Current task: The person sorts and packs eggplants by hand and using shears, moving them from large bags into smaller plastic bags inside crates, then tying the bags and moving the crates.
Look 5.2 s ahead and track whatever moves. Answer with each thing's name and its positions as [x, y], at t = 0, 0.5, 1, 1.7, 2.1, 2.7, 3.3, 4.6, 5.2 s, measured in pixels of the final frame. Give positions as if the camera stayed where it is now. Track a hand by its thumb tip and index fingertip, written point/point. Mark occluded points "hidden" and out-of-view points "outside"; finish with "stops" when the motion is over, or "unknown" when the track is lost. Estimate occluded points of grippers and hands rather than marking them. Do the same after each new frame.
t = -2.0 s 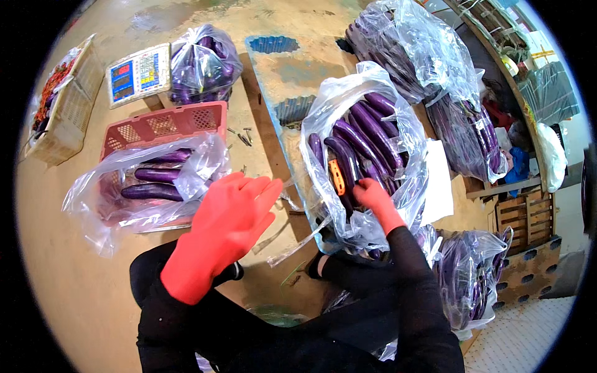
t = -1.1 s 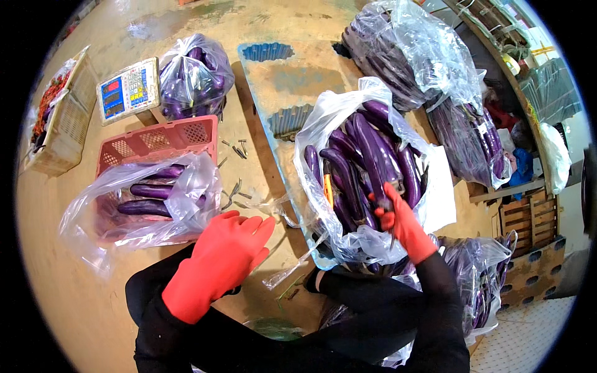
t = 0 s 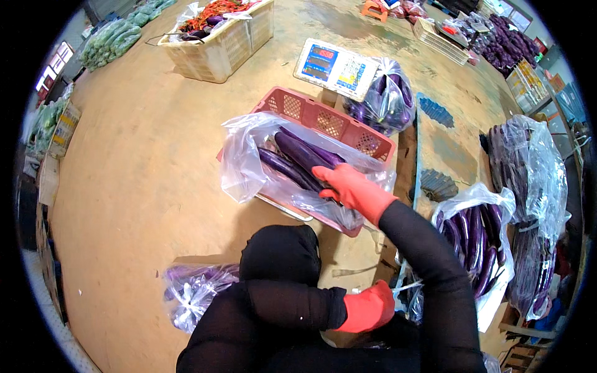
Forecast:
long slender purple eggplant: [306, 159] [313, 169] [313, 169] [313, 169] [313, 169] [313, 169] [313, 169] hidden hidden
thick glossy purple eggplant: [466, 232] [466, 232] [466, 232] [458, 241] [441, 241] stops
straight bright purple eggplant: hidden hidden hidden [475, 235] [475, 235] [472, 242] [442, 239] [310, 175] [305, 171]
left hand: [385, 311]/[377, 304] [375, 278]/[362, 292] [364, 317]/[377, 305] [393, 305]/[407, 286] [426, 284]/[434, 258] [418, 278]/[424, 257] [453, 270]/[451, 235] [373, 224]/[359, 172] [355, 318]/[366, 296]
right hand: [317, 173]/[321, 178] [374, 217]/[370, 207] [471, 276]/[470, 275] [438, 267]/[444, 268] [472, 255]/[474, 253] [485, 234]/[479, 228] [455, 270]/[457, 240] [329, 190]/[324, 185] [484, 244]/[480, 242]

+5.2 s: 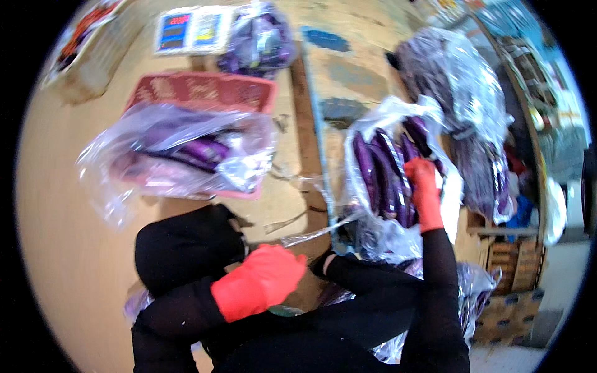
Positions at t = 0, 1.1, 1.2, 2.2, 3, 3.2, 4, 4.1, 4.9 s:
long eggplant with thin stem: hidden [414, 170] [416, 171] [216, 170] hidden hidden hidden hidden hidden
left hand: [294, 286]/[297, 259] [293, 284]/[297, 260] [295, 284]/[299, 260] [276, 258]/[266, 253] [281, 265]/[281, 249] [273, 267]/[272, 238] [280, 271]/[280, 247] [280, 270]/[282, 247] [281, 274]/[284, 250]
right hand: [414, 162]/[409, 161] [427, 179]/[406, 185] [430, 179]/[407, 187] [210, 154]/[202, 177] [319, 148]/[318, 138] [385, 144]/[378, 144] [400, 204]/[406, 206] [403, 200]/[409, 202] [444, 183]/[446, 180]

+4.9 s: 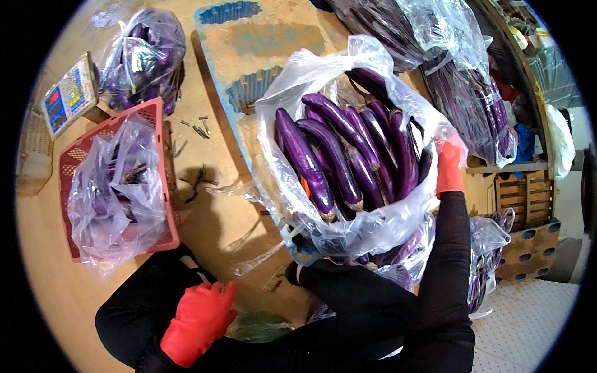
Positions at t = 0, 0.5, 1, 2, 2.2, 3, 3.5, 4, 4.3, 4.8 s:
large purple eggplant: [372, 85] [372, 85] [372, 85] [371, 107] [378, 118] [131, 258] [95, 229] [103, 213] stops
short plump purple eggplant: [405, 157] [382, 132] [364, 169] [364, 169] [364, 169] [364, 169] [364, 169] [364, 169] [364, 169] [330, 166]
small clear plastic bag: [117, 191] [117, 191] [117, 191] [117, 191] [117, 191] [113, 198] [96, 215] [103, 216] [101, 203] [101, 203]
large translucent white plastic bag: [353, 151] [342, 145] stops
left hand: [232, 316]/[226, 290] [231, 316]/[224, 287] [235, 316]/[230, 287] [244, 315]/[241, 289] [242, 318]/[237, 293] [94, 222]/[76, 204] [33, 242]/[34, 236] [33, 236]/[34, 227] unknown
right hand: [422, 129]/[425, 124] [396, 147]/[402, 135] [384, 144]/[382, 141] [390, 107]/[385, 112] [412, 122]/[395, 139] [199, 239]/[215, 242] [91, 222]/[111, 229] [160, 175]/[164, 173] [369, 116]/[374, 118] [327, 188]/[343, 158]

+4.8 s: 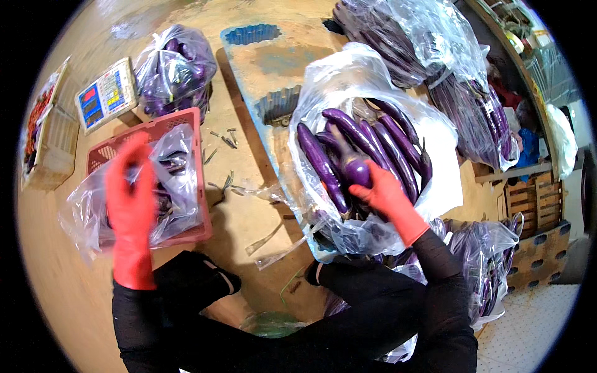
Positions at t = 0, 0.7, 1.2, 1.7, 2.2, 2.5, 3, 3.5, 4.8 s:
short plump purple eggplant: [354, 169] [356, 212] stops
long curved purple eggplant: [354, 133] [353, 128] [342, 178] [335, 180] stops
long straight purple eggplant: hidden [379, 135] [379, 135] [379, 135] [398, 161] [432, 162] [297, 335] [162, 316] [99, 217]
small clear plastic bag: [140, 196] [140, 196] [140, 196] [140, 196] [140, 196] [140, 196] [140, 196] [140, 196] [118, 197]
left hand: [143, 169]/[137, 145] [335, 220]/[340, 203] [361, 210]/[365, 184] [361, 210]/[365, 185] [362, 209]/[366, 186] [362, 203]/[367, 177] [240, 168]/[297, 151] [140, 215]/[210, 197] [54, 220]/[55, 221]
right hand: [351, 191]/[365, 165] [363, 156]/[375, 145] [374, 144]/[382, 138] [369, 132]/[373, 122] [380, 141]/[376, 131] [426, 164]/[421, 137] [451, 285]/[460, 249] [282, 308]/[293, 263] [106, 213]/[116, 221]

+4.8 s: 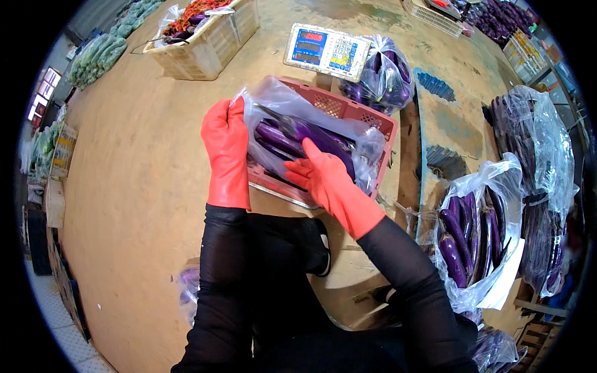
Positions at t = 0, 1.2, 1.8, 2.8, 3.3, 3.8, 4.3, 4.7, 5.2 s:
long straight purple eggplant: [322, 145] [298, 138] [291, 161] [288, 140] [295, 160] [320, 172] stops
small clear plastic bag: [308, 140] [299, 145] [289, 139] [295, 147] [298, 147] [301, 152] [315, 153] stops
left hand: [239, 101]/[231, 103] [218, 108]/[216, 104] [203, 109]/[209, 107] [199, 111]/[203, 112] [208, 107]/[211, 107] [211, 104]/[205, 104] [389, 176]/[412, 141] [397, 210]/[431, 184] [400, 226]/[420, 199]
right hand: [309, 144]/[301, 156] [294, 151]/[303, 118] [303, 174]/[296, 143] [299, 161]/[307, 144] [292, 173]/[298, 153] [381, 219]/[385, 210] [485, 249]/[490, 246] [513, 248]/[512, 247] [478, 249]/[483, 245]

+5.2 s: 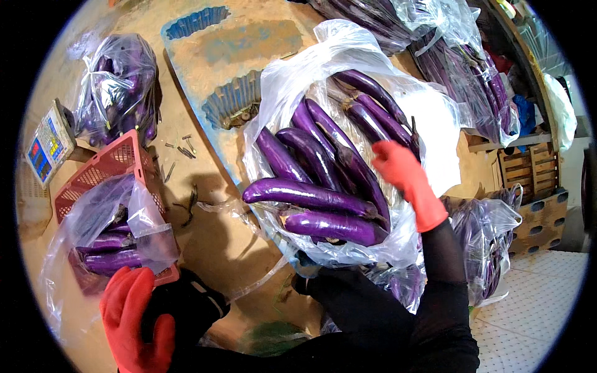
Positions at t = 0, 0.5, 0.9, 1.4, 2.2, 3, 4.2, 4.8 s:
dark eggplant with long stem: [357, 168] [392, 168] [427, 151] [443, 246] outside [84, 305] [111, 310] [117, 299]
left hand: [158, 323]/[144, 278] [179, 307]/[182, 265] [191, 303]/[189, 264] [237, 321]/[234, 281] [274, 323]/[230, 232] unknown
right hand: [375, 163]/[380, 151] [374, 164]/[384, 148] [438, 149]/[426, 103] [496, 111]/[436, 79] [386, 108]/[318, 83] [240, 274]/[238, 259] [355, 167]/[360, 156] [343, 175]/[347, 162]

